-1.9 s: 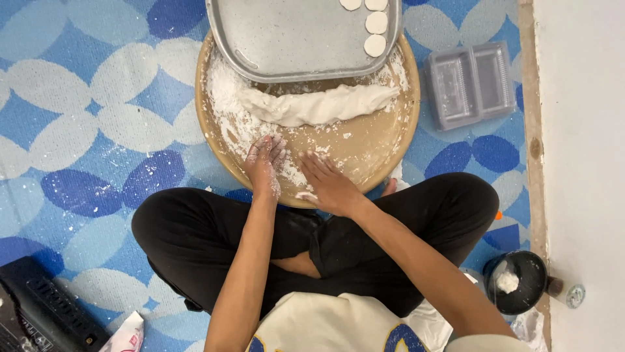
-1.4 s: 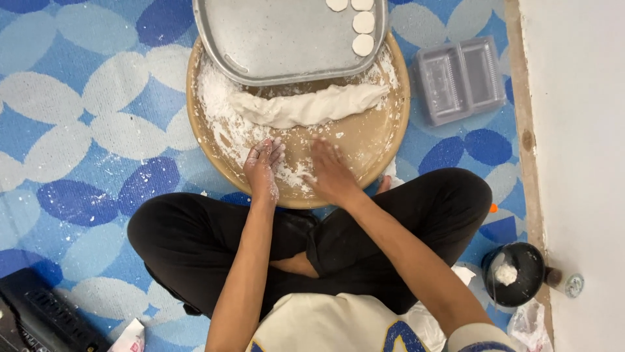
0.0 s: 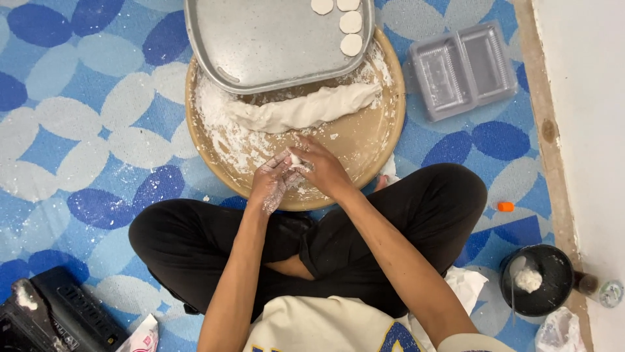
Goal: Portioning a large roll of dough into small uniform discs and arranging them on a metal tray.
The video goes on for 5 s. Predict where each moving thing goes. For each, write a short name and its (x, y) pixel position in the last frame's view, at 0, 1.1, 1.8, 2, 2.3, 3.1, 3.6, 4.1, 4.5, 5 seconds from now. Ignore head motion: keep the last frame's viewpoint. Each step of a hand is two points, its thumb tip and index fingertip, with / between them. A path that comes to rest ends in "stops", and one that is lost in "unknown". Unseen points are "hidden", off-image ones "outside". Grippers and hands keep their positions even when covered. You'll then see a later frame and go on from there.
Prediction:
right hand: (301, 174)/(288, 150) (298, 163)/(299, 150) (298, 160)/(298, 145) (295, 166)/(296, 147) (295, 165)/(298, 146) (294, 159)/(299, 149) (293, 167)/(297, 147) (296, 165)/(299, 149) (297, 164)/(299, 147) (297, 159)/(298, 149)

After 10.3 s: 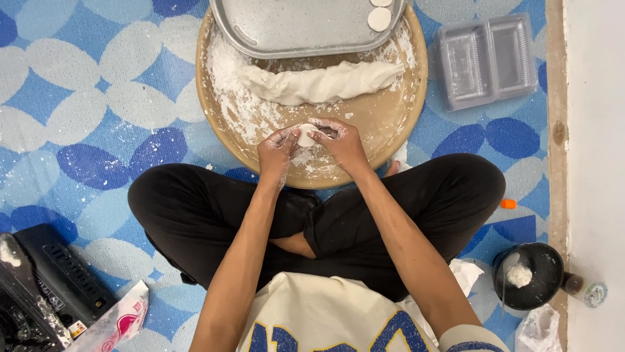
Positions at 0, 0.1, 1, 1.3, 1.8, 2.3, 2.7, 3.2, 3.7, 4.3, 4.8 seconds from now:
small white dough disc: (307, 135) (307, 134) (307, 141) (309, 140) (303, 135) (305, 137) (307, 135) (310, 127) (308, 126) (307, 127) (314, 122)
left hand: (296, 131)/(295, 129) (295, 131)/(295, 129) (303, 134)/(299, 132) (305, 136)/(300, 130) (303, 138)/(295, 129) (301, 135)/(297, 131) (303, 139)/(297, 129) (307, 138)/(300, 123) (307, 148)/(298, 122) (304, 149)/(296, 122) (312, 158)/(300, 129)
right hand: (310, 137)/(314, 123) (311, 138)/(314, 123) (309, 138)/(312, 125) (311, 137)/(315, 124) (311, 141)/(314, 118) (311, 139)/(316, 119) (312, 138)/(316, 119) (318, 133)/(325, 110) (319, 130)/(324, 109) (318, 132)/(324, 110) (325, 122)/(329, 104)

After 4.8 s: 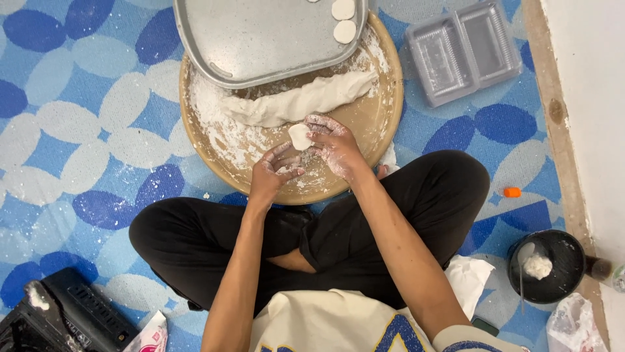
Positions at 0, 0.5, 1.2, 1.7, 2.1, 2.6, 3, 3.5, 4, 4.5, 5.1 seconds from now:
small white dough disc: (301, 137) (302, 130) (320, 42) (318, 37) (323, 35) stops
small lump of white dough: hidden hidden hidden hidden hidden hidden hidden hidden (370, 98) (368, 99) (400, 71)
left hand: (302, 173)/(288, 146) (296, 131)/(288, 123) (307, 50)/(305, 40) (316, 55)/(311, 37) (327, 68)/(325, 52) (358, 112)/(360, 94) (360, 116)/(360, 91) (360, 116)/(360, 95) (361, 110)/(358, 95) (359, 109)/(358, 84) (365, 108)/(360, 90)
right hand: (308, 137)/(311, 118) (310, 133)/(315, 114) (331, 42)/(330, 29) (348, 43)/(350, 32) (368, 94)/(369, 78) (371, 112)/(374, 100) (368, 104)/(369, 97) (368, 105)/(370, 94) (365, 103)/(370, 94) (365, 107)/(373, 93) (390, 76)/(403, 64)

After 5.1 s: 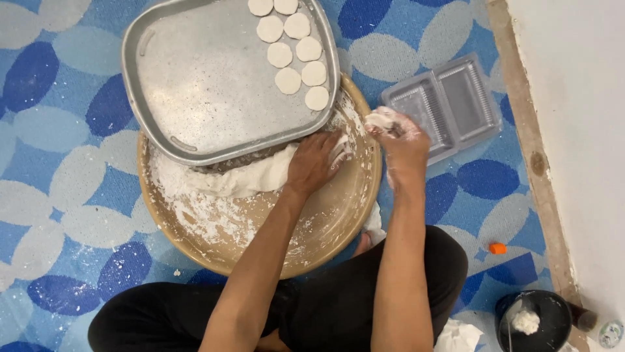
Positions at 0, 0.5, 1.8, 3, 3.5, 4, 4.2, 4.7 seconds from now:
small lump of white dough: (381, 120) (315, 158) hidden hidden hidden hidden hidden hidden
small white dough disc: (260, 5) (260, 5) (260, 5) (266, 1) outside outside outside outside
small white dough disc: (270, 28) (270, 28) (270, 28) (270, 28) (270, 28) (270, 28) (270, 28) (285, 24)
small white dough disc: (279, 55) (279, 55) (279, 55) (279, 55) (279, 55) (279, 55) (279, 55) (294, 54)
left hand: (344, 152)/(338, 130) (309, 173)/(300, 150) (247, 211)/(255, 173) (259, 21)/(245, 11) (272, 19)/(267, 8) (268, 13)/(265, 11) (274, 10)/(262, 7) (295, 67)/(279, 53)
right hand: (370, 128)/(383, 112) (317, 170)/(321, 155) (248, 277)/(238, 226) (283, 13)/outside (294, 8)/outside (293, 8)/outside (306, 42)/(294, 11) (298, 35)/(295, 19)

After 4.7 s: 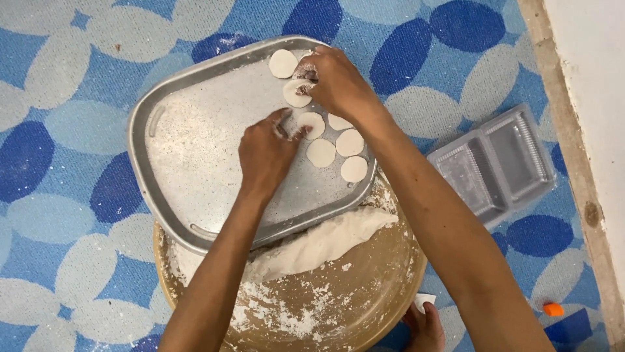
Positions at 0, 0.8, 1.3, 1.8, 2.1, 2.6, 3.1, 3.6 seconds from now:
small white dough disc: (320, 153) (320, 153) (319, 150) (318, 143) (319, 143) (309, 139) stops
small lump of white dough: hidden hidden hidden hidden hidden hidden (293, 205) (274, 311)
small white dough disc: (311, 125) (302, 120) (306, 118) (309, 119) (300, 115) stops
left hand: (307, 130)/(286, 112) (293, 117)/(287, 113) (293, 122)/(288, 115) (292, 122)/(284, 116) (294, 128)/(285, 121) (306, 166)/(295, 147) (288, 195)/(288, 175) (251, 310)/(244, 255)
right hand: (305, 92)/(299, 73) (294, 82)/(298, 63) (331, 163)/(328, 133) (341, 159)/(325, 122) (342, 157)/(327, 122) (356, 165)/(359, 136) (340, 180)/(344, 149) (289, 320)/(263, 298)

